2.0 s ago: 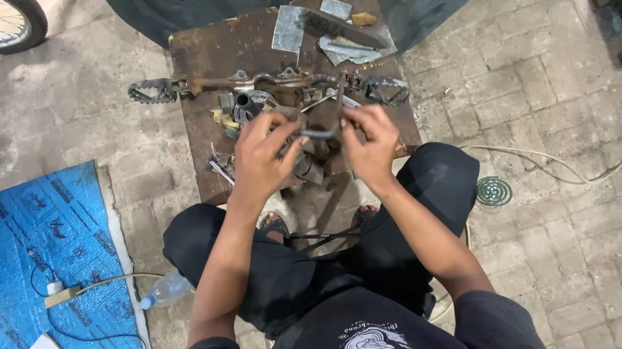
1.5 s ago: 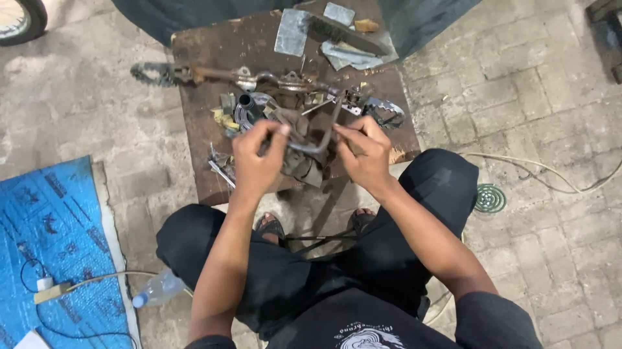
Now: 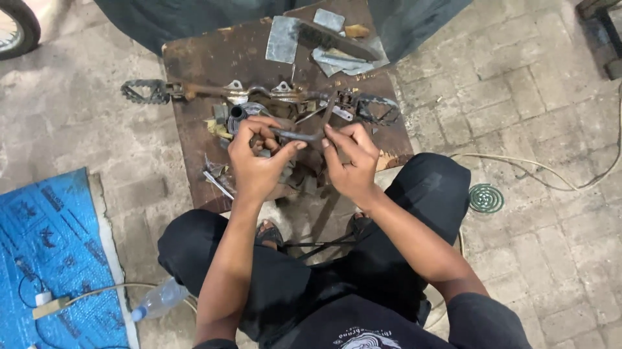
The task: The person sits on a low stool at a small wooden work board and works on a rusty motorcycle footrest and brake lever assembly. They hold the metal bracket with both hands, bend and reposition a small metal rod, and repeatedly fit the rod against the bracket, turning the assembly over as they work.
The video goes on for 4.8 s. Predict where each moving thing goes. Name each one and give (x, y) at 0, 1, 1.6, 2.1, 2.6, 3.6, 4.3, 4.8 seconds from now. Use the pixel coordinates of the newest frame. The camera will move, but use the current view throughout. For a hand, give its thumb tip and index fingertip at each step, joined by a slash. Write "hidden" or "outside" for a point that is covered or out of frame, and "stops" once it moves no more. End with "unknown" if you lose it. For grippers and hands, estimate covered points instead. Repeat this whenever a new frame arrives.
rusty motorcycle footrest assembly with bent lever: (272, 97) (272, 102) (270, 100) (270, 100) (269, 107) (259, 98) (261, 96) (267, 98)
left hand: (300, 138)/(270, 140) (303, 144)/(271, 143) (304, 144)/(273, 144) (308, 146)/(275, 146) (305, 154)/(276, 151) (300, 146)/(268, 150) (299, 144)/(268, 146) (325, 136)/(320, 130)
right hand: (327, 136)/(321, 126) (330, 129)/(326, 119) (333, 131)/(321, 126) (338, 124)/(322, 119) (341, 142)/(334, 137) (333, 126)/(327, 126) (330, 130)/(328, 132) (339, 130)/(333, 131)

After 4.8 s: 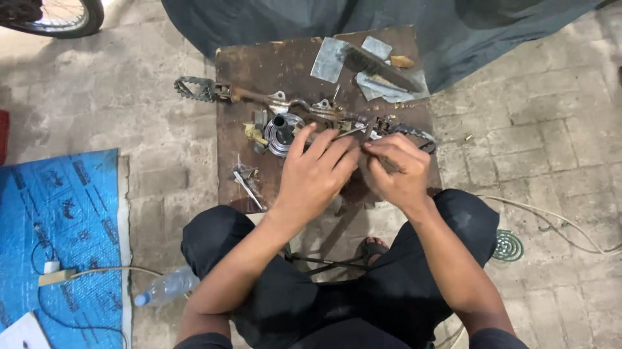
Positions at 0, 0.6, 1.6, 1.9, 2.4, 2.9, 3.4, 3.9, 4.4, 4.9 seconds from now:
rusty motorcycle footrest assembly with bent lever: (310, 111) (314, 106) (313, 108) (308, 109) (294, 110) (293, 105) (300, 105) stops
left hand: (359, 153)/(356, 146) (362, 144)/(357, 138) (361, 143)/(357, 135) (354, 143)/(352, 136) (344, 141)/(339, 137) (344, 134)/(338, 131) (351, 137)/(344, 132) stops
right hand: (371, 150)/(366, 150) (372, 143)/(366, 143) (380, 137)/(369, 135) (370, 139)/(362, 137) (363, 138)/(351, 135) (356, 140)/(353, 140) (364, 139)/(358, 137) stops

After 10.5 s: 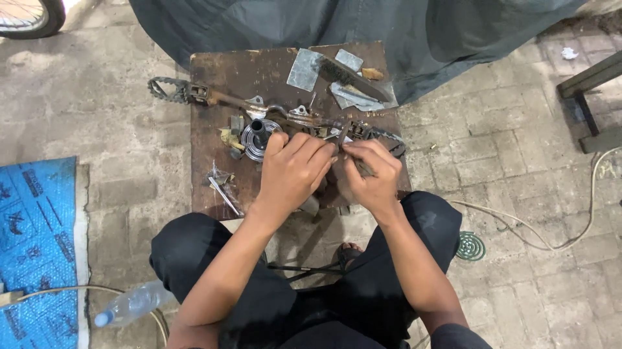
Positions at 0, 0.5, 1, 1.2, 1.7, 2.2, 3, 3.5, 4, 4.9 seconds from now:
right hand: (348, 149)/(343, 149) (350, 151)/(353, 135) (351, 146)/(351, 139) (343, 151)/(344, 146) (343, 150)/(339, 147) (344, 150)/(344, 152) stops

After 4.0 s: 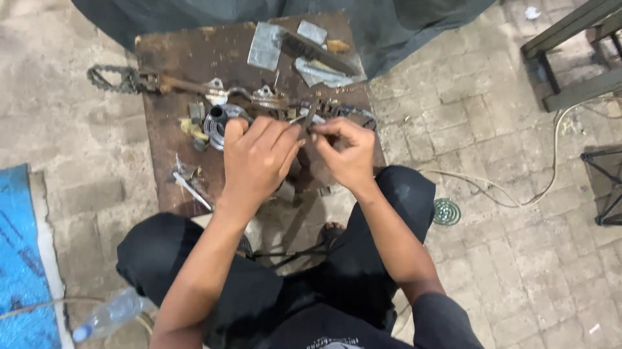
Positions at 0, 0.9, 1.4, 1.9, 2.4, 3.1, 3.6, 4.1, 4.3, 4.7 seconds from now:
left hand: (304, 134)/(299, 125) (304, 136)/(296, 133) (303, 146)/(297, 139) (299, 145)/(294, 136) (298, 148)/(296, 137) (299, 145)/(293, 136) (299, 147)/(294, 139) (297, 143)/(290, 136) (295, 147)/(292, 139) (298, 146)/(296, 135)
right hand: (315, 134)/(314, 132) (315, 132)/(310, 134) (313, 135)/(309, 138) (314, 132)/(308, 138) (309, 141)/(308, 144) (305, 147)/(299, 149) (311, 139)/(300, 139) (314, 134)/(301, 133) (305, 148)/(298, 149) (315, 139)/(306, 138)

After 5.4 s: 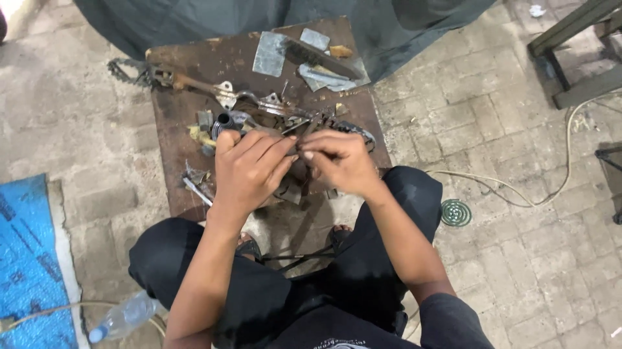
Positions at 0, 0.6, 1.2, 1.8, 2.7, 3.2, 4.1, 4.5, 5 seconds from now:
left hand: (296, 148)/(294, 137) (301, 148)/(296, 138) (293, 151)/(279, 138) (286, 145)/(265, 131) (289, 147)/(277, 138) stops
right hand: (310, 149)/(302, 150) (305, 154)/(300, 151) (308, 146)/(302, 143) (303, 146)/(300, 140) (308, 148)/(305, 145) (312, 139)/(308, 136) stops

